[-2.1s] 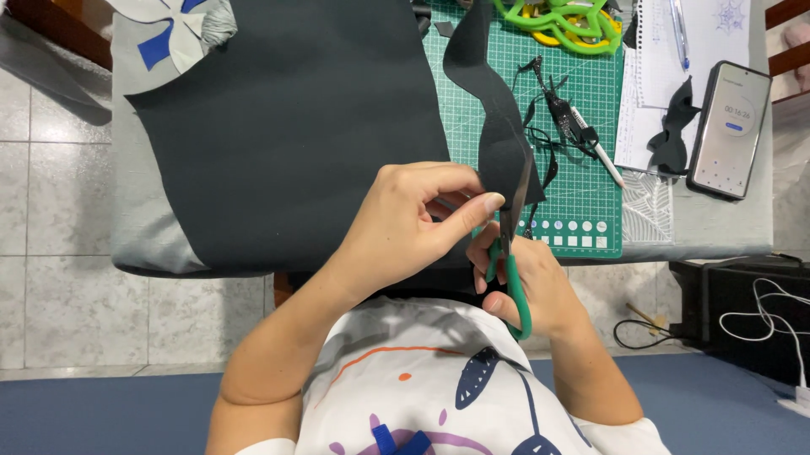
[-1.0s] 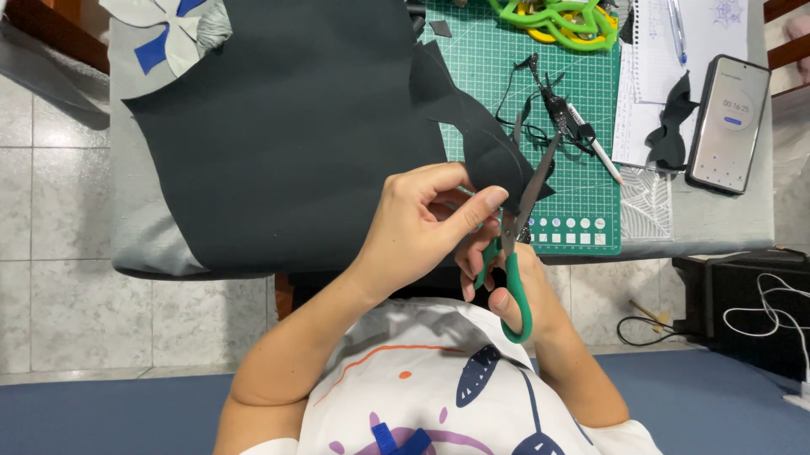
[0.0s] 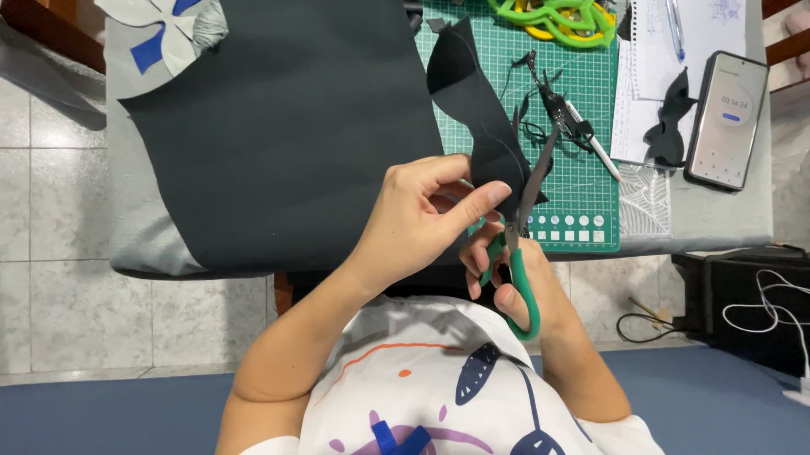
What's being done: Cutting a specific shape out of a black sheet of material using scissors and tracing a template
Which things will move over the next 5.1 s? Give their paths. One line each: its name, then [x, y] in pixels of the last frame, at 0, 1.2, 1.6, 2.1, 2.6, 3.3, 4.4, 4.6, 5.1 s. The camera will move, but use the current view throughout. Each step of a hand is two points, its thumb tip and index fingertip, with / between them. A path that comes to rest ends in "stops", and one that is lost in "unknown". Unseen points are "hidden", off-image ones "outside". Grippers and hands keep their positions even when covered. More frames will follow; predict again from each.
black bow-shaped cutout: [483, 120] [492, 131] [501, 139] [502, 144] [513, 154] [506, 169] [505, 183] [509, 192] [513, 198]
left hand: [498, 194]/[485, 210] [493, 190]/[490, 200] [498, 189]/[494, 199] [490, 188]/[489, 195] [495, 188]/[500, 192] [485, 183]/[493, 187] [492, 180]/[492, 179] [498, 182]/[499, 184] [501, 191]/[503, 192]
right hand: [498, 302]/[476, 274] [489, 295]/[488, 285] [493, 295]/[486, 280] [497, 294]/[498, 286] [499, 295]/[484, 274] [487, 296]/[500, 288] [487, 290]/[502, 288] [487, 286]/[496, 286] [484, 287]/[477, 277]

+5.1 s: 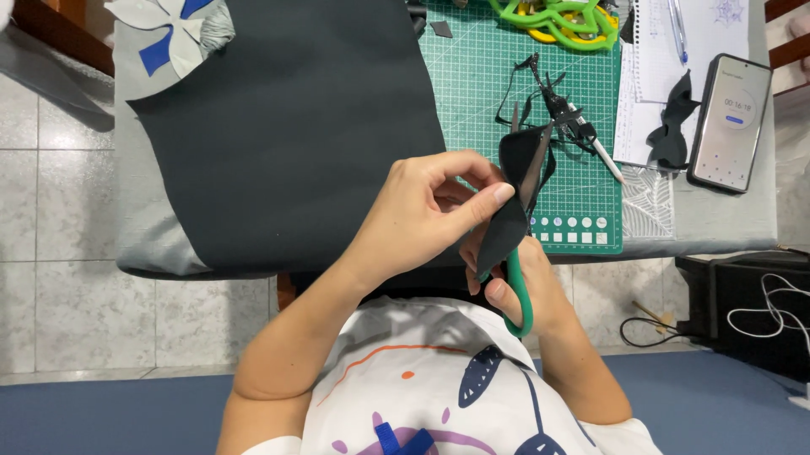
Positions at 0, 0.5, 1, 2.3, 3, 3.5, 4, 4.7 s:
green-handled scissors: [520, 234] [516, 238] [517, 247] [524, 252] [521, 251] [524, 234] stops
left hand: [503, 189]/[505, 191] [500, 196]/[496, 192] [502, 172]/[496, 183] [514, 181]/[508, 187] [498, 175]/[505, 179] [498, 167]/[497, 186] [503, 169]/[501, 180] [507, 177]/[505, 190]
right hand: [486, 286]/[479, 276] [473, 284]/[479, 275] [494, 290]/[481, 290] [499, 292]/[487, 272] [489, 283]/[485, 283] [496, 289]/[482, 273] [497, 283]/[486, 279] [498, 286]/[500, 288]

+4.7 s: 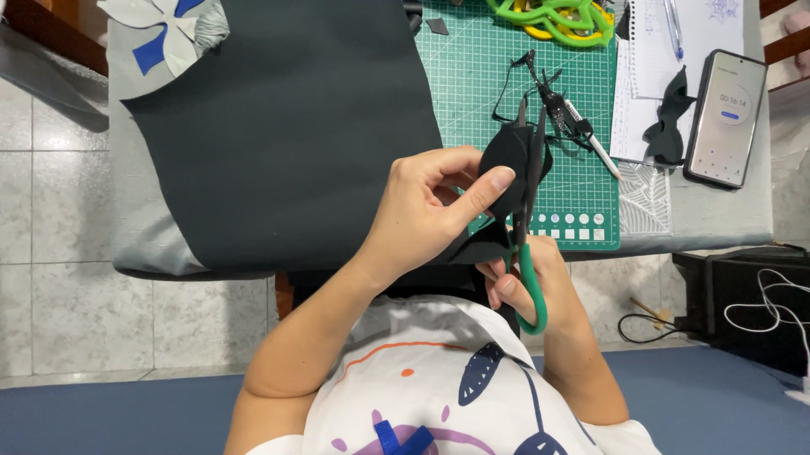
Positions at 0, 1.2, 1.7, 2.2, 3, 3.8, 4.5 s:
green-handled scissors: [523, 227] [525, 226] [527, 228] [528, 227] [530, 225] [553, 175] [609, 228]
black bow-shaped cutout: [508, 196] [496, 212] [489, 215] [487, 225] [492, 222] [530, 197] [352, 208]
left hand: [503, 175]/[501, 188] [515, 183]/[513, 191] [507, 185]/[509, 192] [512, 188]/[518, 191] [509, 174]/[516, 177] [548, 135]/[547, 139] [354, 173]/[347, 156]
right hand: [496, 284]/[498, 287] [503, 290]/[493, 264] [501, 284]/[507, 280] [504, 287]/[506, 272] [502, 279]/[515, 280] [516, 208]/[515, 224] [622, 276]/[625, 236]

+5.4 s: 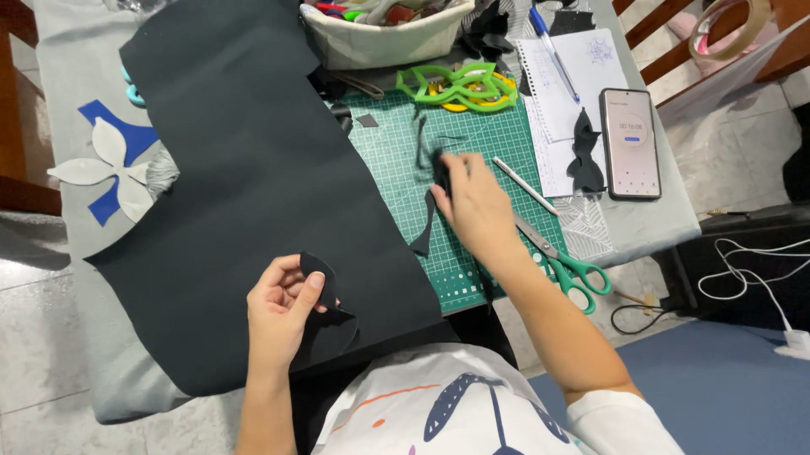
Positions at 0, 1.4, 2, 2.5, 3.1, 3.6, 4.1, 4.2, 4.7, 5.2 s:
green-handled scissors: [557, 260] [557, 260] [557, 260] [557, 260] [554, 251] [558, 252] [558, 247] [562, 240] [578, 218] [587, 247]
black bow-shaped cutout: [324, 306] [343, 303] [509, 303] [601, 149] stops
bunch of black scrap strips: [442, 171] outside stops
left hand: [318, 275]/[317, 262] [324, 279]/[328, 280] [484, 288]/[480, 250] [362, 337]/[371, 317] [369, 353]/[378, 334] [369, 354]/[378, 336] [372, 352]/[382, 334] [373, 354]/[382, 335] [325, 358]/[332, 335] [202, 178]/[209, 159]
right hand: [431, 190]/[445, 159] outside [521, 295]/[522, 281] [616, 128]/[611, 108] [550, 286]/[558, 257] [560, 274]/[560, 251] [565, 265]/[561, 244] [567, 260]/[559, 238] [578, 231]/[569, 210] [488, 348]/[478, 320]

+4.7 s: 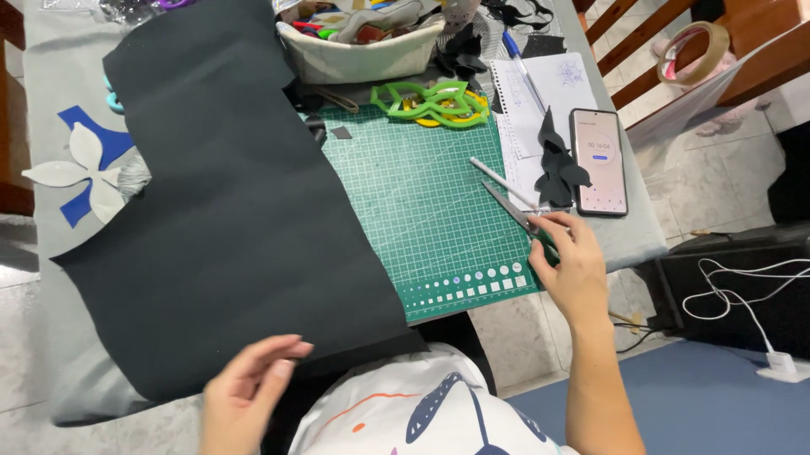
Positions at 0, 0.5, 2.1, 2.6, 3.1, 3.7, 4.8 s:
green-handled scissors: [530, 227] [532, 255] stops
large black sheet: [238, 205] [238, 205] [182, 324] outside [245, 340] [288, 299] [295, 292]
cream fabric pouch of templates: [359, 38] [359, 38] [359, 38] [359, 38] [359, 38] [359, 38] [375, 29]
left hand: [284, 363]/[293, 340] [154, 179]/[163, 161] unknown
right hand: [541, 242]/[532, 221] [453, 357]/[446, 330] [418, 361]/[415, 346] [483, 413]/[483, 408] [533, 202]/[536, 188] [433, 163]/[438, 143] [419, 87]/[409, 76]

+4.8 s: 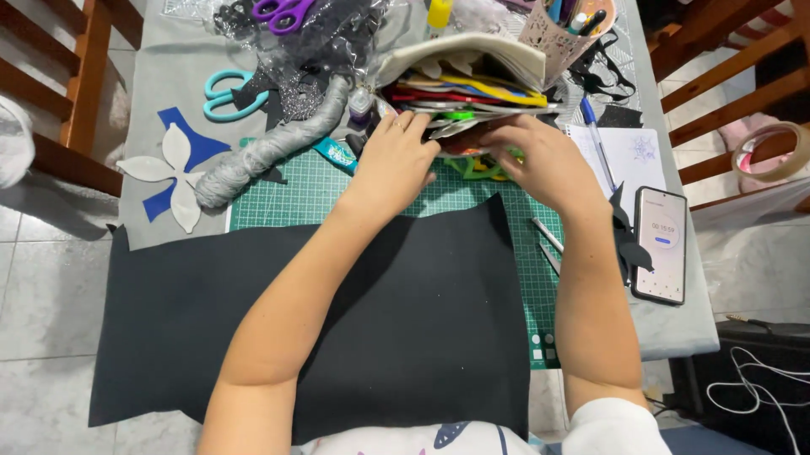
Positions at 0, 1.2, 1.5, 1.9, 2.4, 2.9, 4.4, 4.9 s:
white flower-shaped template: hidden [451, 140] [449, 131] [449, 131] [449, 131] [449, 131] [461, 104] [462, 109]
left hand: [431, 174]/[429, 150] [407, 198]/[411, 143] [414, 193]/[421, 109] [416, 196]/[418, 125] [401, 189]/[414, 140] [396, 176]/[420, 147] [438, 199]/[436, 132] [439, 200]/[445, 148]
right hand: [498, 155]/[489, 143] [488, 160]/[493, 138] [504, 115]/[502, 121] [541, 111]/[535, 108] [516, 76]/[525, 79] [517, 72]/[525, 79] [493, 134]/[483, 119] [486, 157]/[486, 116]

